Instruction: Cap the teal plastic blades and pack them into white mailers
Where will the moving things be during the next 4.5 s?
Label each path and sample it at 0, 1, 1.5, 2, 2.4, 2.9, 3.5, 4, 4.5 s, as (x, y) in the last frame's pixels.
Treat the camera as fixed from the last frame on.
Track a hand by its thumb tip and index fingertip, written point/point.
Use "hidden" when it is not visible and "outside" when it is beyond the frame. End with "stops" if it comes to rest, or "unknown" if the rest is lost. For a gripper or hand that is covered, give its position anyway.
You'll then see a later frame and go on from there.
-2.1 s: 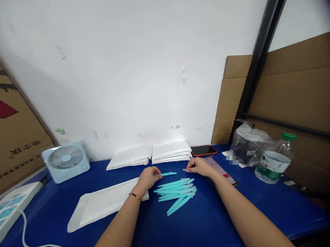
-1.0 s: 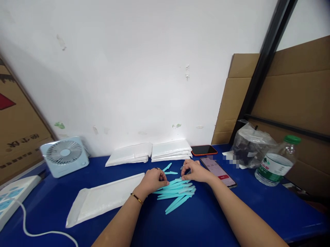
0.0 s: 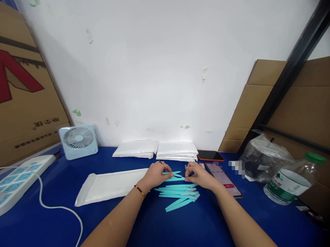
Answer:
left hand: (173, 175)/(171, 173) (166, 162)/(170, 166) (166, 171)/(167, 170) (172, 175)/(173, 170) (166, 173)/(167, 171) (173, 190)/(170, 189) (171, 182)/(168, 177) (167, 175)/(165, 175) (175, 194)/(171, 191)
right hand: (185, 180)/(187, 179) (192, 182)/(192, 181) (192, 172)/(193, 174) (185, 184)/(186, 183) (189, 172)/(191, 172) (187, 194)/(188, 191) (191, 182)/(192, 182) (189, 175)/(192, 176) (188, 192)/(190, 190)

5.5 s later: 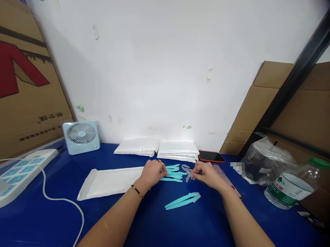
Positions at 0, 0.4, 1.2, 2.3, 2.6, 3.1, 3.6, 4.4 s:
teal plastic blade: hidden hidden hidden (174, 165) (176, 173) (173, 195) stops
left hand: (168, 175)/(165, 174) (179, 196)/(175, 192) (180, 202)/(177, 196) (167, 164)/(167, 168) (171, 173)/(170, 178) (166, 183)/(164, 181) (163, 188)/(163, 188) (169, 166)/(170, 172)
right hand: (190, 177)/(193, 178) (191, 196)/(192, 192) (196, 203)/(195, 198) (190, 164)/(189, 167) (186, 172)/(185, 176) (194, 186)/(192, 184) (193, 189)/(191, 186) (194, 165)/(192, 164)

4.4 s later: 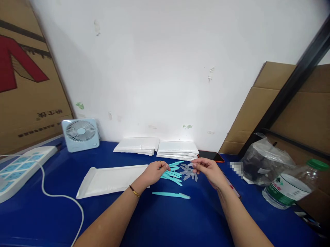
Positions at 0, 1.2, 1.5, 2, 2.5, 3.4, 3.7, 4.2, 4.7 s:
teal plastic blade: (173, 165) (173, 171) (172, 170) (175, 180) (171, 190) stops
left hand: (168, 165)/(169, 171) (169, 173)/(169, 172) (168, 171)/(167, 171) (173, 182)/(172, 182) (166, 177)/(164, 176) (167, 181)/(166, 178) (164, 178)/(163, 179) (164, 179)/(163, 180) (165, 174)/(167, 170)
right hand: (194, 164)/(192, 163) (189, 171)/(187, 168) (191, 170)/(190, 168) (191, 171)/(189, 170) (199, 179)/(198, 179) (189, 179)/(186, 179) (191, 179)/(189, 181) (187, 180)/(185, 182) (197, 173)/(193, 173)

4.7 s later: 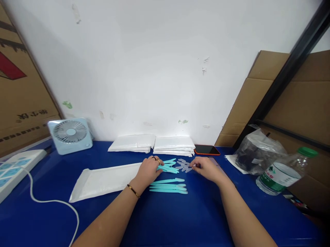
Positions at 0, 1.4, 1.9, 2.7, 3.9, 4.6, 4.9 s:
left hand: (162, 171)/(163, 166) (169, 177)/(168, 181) (162, 172)/(162, 173) (168, 173)/(167, 171) (167, 175)/(167, 175) (178, 186)/(174, 177) (183, 187)/(178, 176)
right hand: (193, 168)/(190, 168) (184, 177)/(181, 181) (186, 171)/(185, 174) (182, 169)/(179, 168) (185, 171)/(184, 172) (191, 176)/(192, 176) (185, 175)/(185, 175)

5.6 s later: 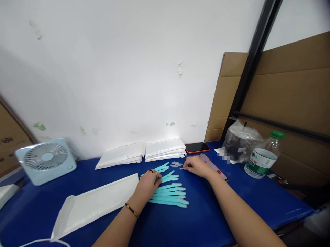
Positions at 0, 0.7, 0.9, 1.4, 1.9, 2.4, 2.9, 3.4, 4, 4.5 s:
left hand: (160, 180)/(162, 180) (160, 180)/(163, 183) (160, 177)/(161, 172) (161, 179)/(163, 177) (167, 184)/(168, 178) (168, 183)/(166, 174) (170, 187)/(170, 176) (168, 184)/(166, 168) (170, 187)/(167, 169) (170, 205)/(167, 172)
right hand: (186, 168)/(184, 170) (178, 176)/(177, 178) (177, 168)/(174, 167) (179, 170)/(178, 170) (175, 174)/(173, 174) (182, 166)/(181, 165) (181, 169)/(180, 170) (178, 163)/(176, 162) (174, 167)/(172, 167) (177, 204)/(169, 171)

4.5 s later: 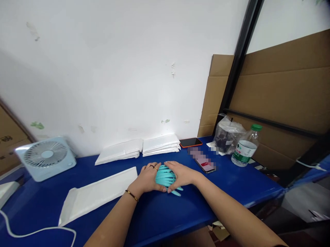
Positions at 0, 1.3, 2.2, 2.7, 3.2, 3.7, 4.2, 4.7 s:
white padded mailer: (99, 194) (99, 194) (99, 194) (99, 194) (99, 194) (103, 197) (148, 203) (148, 188)
bunch of teal plastic blades: (166, 178) (160, 196) (161, 226) outside hidden (184, 185) (182, 176) (186, 174)
left hand: (165, 192)/(162, 164) (172, 179)/(171, 177) (185, 197)/(179, 203) (189, 210)/(177, 208) unknown
right hand: (171, 190)/(164, 163) (146, 174)/(148, 170) (166, 176)/(168, 162) (167, 180)/(165, 154) (181, 215)/(173, 208) (177, 165)/(182, 168) (181, 157)/(184, 164) (184, 156)/(185, 163)

